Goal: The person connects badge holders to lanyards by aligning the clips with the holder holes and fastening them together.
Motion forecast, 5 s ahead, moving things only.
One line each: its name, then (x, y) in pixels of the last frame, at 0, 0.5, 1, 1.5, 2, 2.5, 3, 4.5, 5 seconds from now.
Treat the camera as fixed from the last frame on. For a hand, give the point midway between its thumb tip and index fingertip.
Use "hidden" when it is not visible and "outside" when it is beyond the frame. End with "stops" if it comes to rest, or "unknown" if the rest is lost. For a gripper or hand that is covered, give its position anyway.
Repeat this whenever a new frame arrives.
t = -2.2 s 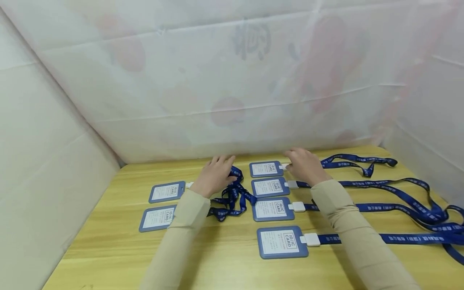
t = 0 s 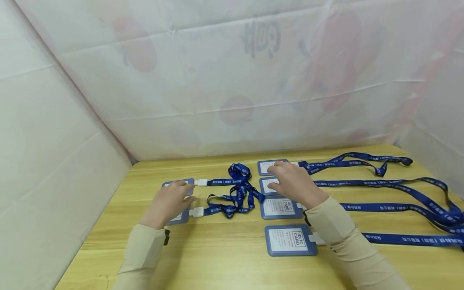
blue badge holder: (179, 216) (179, 216) (179, 216) (179, 216) (179, 216) (172, 215) stops
blue lanyard with white clip: (225, 209) (225, 209) (225, 209) (225, 209) (225, 209) (225, 209) (236, 203) (233, 201) (233, 200)
left hand: (196, 196) (188, 202) (185, 204) (182, 205) (182, 213) (182, 216) stops
right hand: (273, 180) (262, 183) (250, 185) (232, 189) (218, 194) (208, 207) (200, 216) stops

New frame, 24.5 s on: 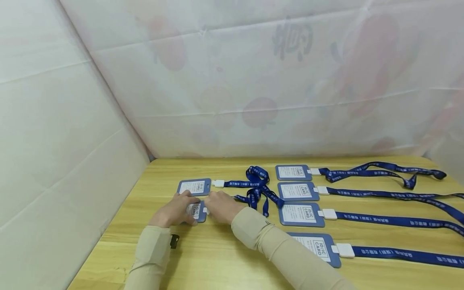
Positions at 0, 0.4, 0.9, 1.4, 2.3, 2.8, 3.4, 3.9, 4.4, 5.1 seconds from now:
blue lanyard with white clip: (249, 199) (250, 199) (250, 199) (250, 199) (251, 198) (230, 212) stops
left hand: (200, 216) (200, 216) (200, 216) (200, 216) (197, 197) (198, 192) stops
right hand: (211, 211) (210, 212) (211, 212) (211, 214) (208, 207) (211, 196) (217, 186) (220, 187) stops

